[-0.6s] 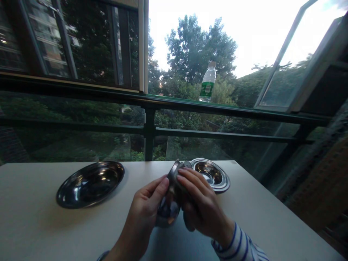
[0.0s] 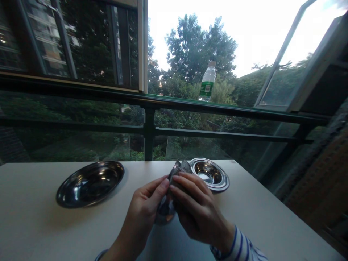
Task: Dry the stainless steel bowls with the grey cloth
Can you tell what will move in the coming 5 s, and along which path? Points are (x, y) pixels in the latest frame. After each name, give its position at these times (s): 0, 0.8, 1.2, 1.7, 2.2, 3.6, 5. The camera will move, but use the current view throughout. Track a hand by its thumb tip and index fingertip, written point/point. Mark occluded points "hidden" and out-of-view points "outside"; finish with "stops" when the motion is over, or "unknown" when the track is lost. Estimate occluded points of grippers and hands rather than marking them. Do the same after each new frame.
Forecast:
grey cloth: (184, 181) (190, 197) (194, 202) (191, 201) (190, 185) (180, 181) (192, 189)
left hand: (171, 182)/(176, 178) (174, 183)/(178, 186) (172, 182)/(177, 185) (168, 180)/(172, 181) (167, 180)/(171, 180) (167, 180)/(171, 181) (162, 176)/(164, 177)
right hand: (180, 209)/(171, 188) (188, 195)/(180, 175) (196, 178)/(188, 165) (193, 185)/(185, 167) (186, 206)/(176, 183) (175, 224)/(162, 205) (189, 197)/(180, 174)

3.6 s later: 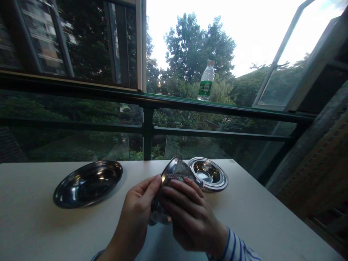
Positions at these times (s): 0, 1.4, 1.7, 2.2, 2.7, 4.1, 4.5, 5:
stainless steel bowl: (169, 191) (170, 199) (171, 198) (169, 198) (168, 195) (169, 199) (170, 202) (172, 197)
grey cloth: (179, 180) (191, 188) (190, 183) (187, 179) (184, 182) (186, 179) (189, 182) (199, 192)
left hand: (165, 179)/(170, 180) (161, 175)/(163, 176) (161, 176)/(163, 177) (159, 177)/(162, 177) (157, 177)/(161, 174) (168, 180)/(170, 180) (167, 180)/(170, 179) (161, 176)/(163, 176)
right hand: (174, 223)/(161, 204) (188, 196)/(179, 173) (191, 195)/(180, 172) (182, 213)/(170, 188) (179, 217)/(163, 196) (177, 221)/(164, 194) (184, 208)/(173, 180) (199, 177)/(190, 161)

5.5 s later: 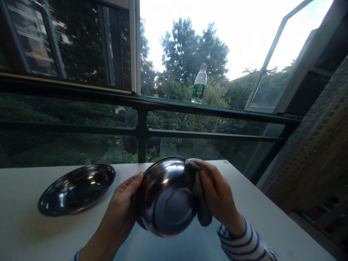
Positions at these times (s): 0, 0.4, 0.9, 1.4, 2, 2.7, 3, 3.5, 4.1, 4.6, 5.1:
stainless steel bowl: (167, 196) (166, 197) (164, 194) (165, 197) (162, 206) (158, 189) (155, 186) (150, 184) (145, 182) (144, 185) (151, 187)
grey cloth: (200, 193) (191, 192) (190, 193) (187, 190) (180, 178) (189, 196) (187, 198) (183, 201) (174, 195) (169, 187) (166, 190)
left hand: (149, 176)/(151, 178) (152, 178)/(155, 179) (150, 177)/(153, 177) (154, 179)/(157, 179) (161, 185)/(164, 183) (140, 173)/(145, 169) (135, 172)/(141, 168) (126, 170)/(135, 159) (120, 169)/(128, 161) (122, 171)/(130, 167) (138, 176)/(143, 173)
right hand: (202, 173)/(194, 163) (193, 181)/(185, 166) (192, 184)/(183, 162) (189, 189)/(179, 166) (172, 220)/(159, 191) (192, 178)/(186, 160) (191, 180)/(187, 161) (188, 184)/(186, 163) (176, 208)/(177, 176) (163, 218)/(151, 207) (155, 232)/(139, 220)

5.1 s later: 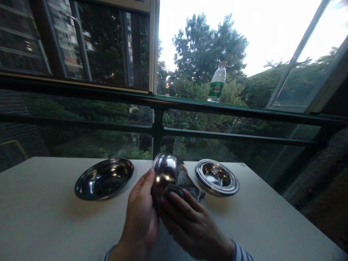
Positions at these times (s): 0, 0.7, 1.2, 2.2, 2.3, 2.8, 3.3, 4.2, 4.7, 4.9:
stainless steel bowl: (169, 183) (174, 192) (162, 204) (164, 232) (164, 233) (164, 236) (166, 244) (166, 242) (164, 245) (165, 242)
grey cloth: (183, 187) (213, 208) (204, 184) (185, 207) (178, 204) (171, 212) (160, 221) (165, 218) (162, 222) (166, 215)
left hand: (157, 172)/(161, 169) (162, 176)/(166, 173) (145, 184)/(152, 184) (145, 210)/(151, 204) (145, 210)/(151, 206) (147, 211)/(153, 205) (150, 214)/(155, 211) (147, 213)/(153, 207) stops
right hand: (172, 227)/(158, 213) (218, 178)/(208, 165) (205, 186)/(199, 173) (193, 214)/(180, 199) (191, 219)/(178, 203) (179, 226)/(168, 209) (167, 240)/(159, 226) (171, 238)/(161, 224) (169, 238)/(160, 226) (172, 231)/(163, 220)

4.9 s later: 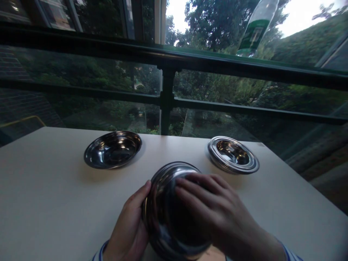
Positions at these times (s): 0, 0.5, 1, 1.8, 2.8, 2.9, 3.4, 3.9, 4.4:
stainless steel bowl: (176, 211) (173, 212) (174, 207) (177, 207) (169, 202) (171, 202) (171, 204) (166, 198) (168, 200)
grey cloth: (177, 189) (175, 193) (186, 177) (187, 173) (184, 171) (188, 169) (182, 173) (187, 170) (185, 170)
left hand: (156, 184)/(162, 179) (155, 184)/(161, 179) (155, 183)/(159, 176) (159, 183)/(163, 176) (150, 179)/(154, 169) (151, 180)/(156, 169) (151, 178)/(156, 169) (145, 177)/(151, 167) (146, 177)/(152, 167)
right hand: (185, 205)/(174, 193) (187, 204)/(177, 192) (191, 194)/(180, 181) (189, 189)/(178, 173) (193, 189)/(180, 174) (197, 184)/(183, 171) (196, 184)/(181, 172) (198, 184)/(182, 173) (199, 184)/(183, 170)

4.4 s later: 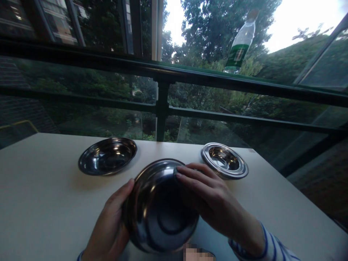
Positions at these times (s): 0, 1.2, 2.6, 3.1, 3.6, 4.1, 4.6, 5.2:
stainless steel bowl: (161, 207) (168, 213) (150, 187) (145, 186) (145, 185) (145, 188) (145, 185) (146, 185)
grey cloth: (177, 176) (204, 190) (173, 189) (171, 194) (169, 192) (169, 192) (171, 181) (170, 184)
left hand: (140, 183)/(146, 173) (149, 186)/(154, 181) (121, 180)/(130, 172) (120, 180)/(129, 172) (117, 179)/(127, 169) (115, 181)/(124, 169) (115, 179)/(125, 167) (115, 179)/(125, 167)
right hand: (190, 190)/(175, 176) (163, 220)/(151, 207) (165, 225)/(152, 209) (161, 230)/(149, 215) (165, 230)/(150, 214) (170, 220)/(157, 205) (178, 205)/(164, 193) (177, 208)/(165, 197)

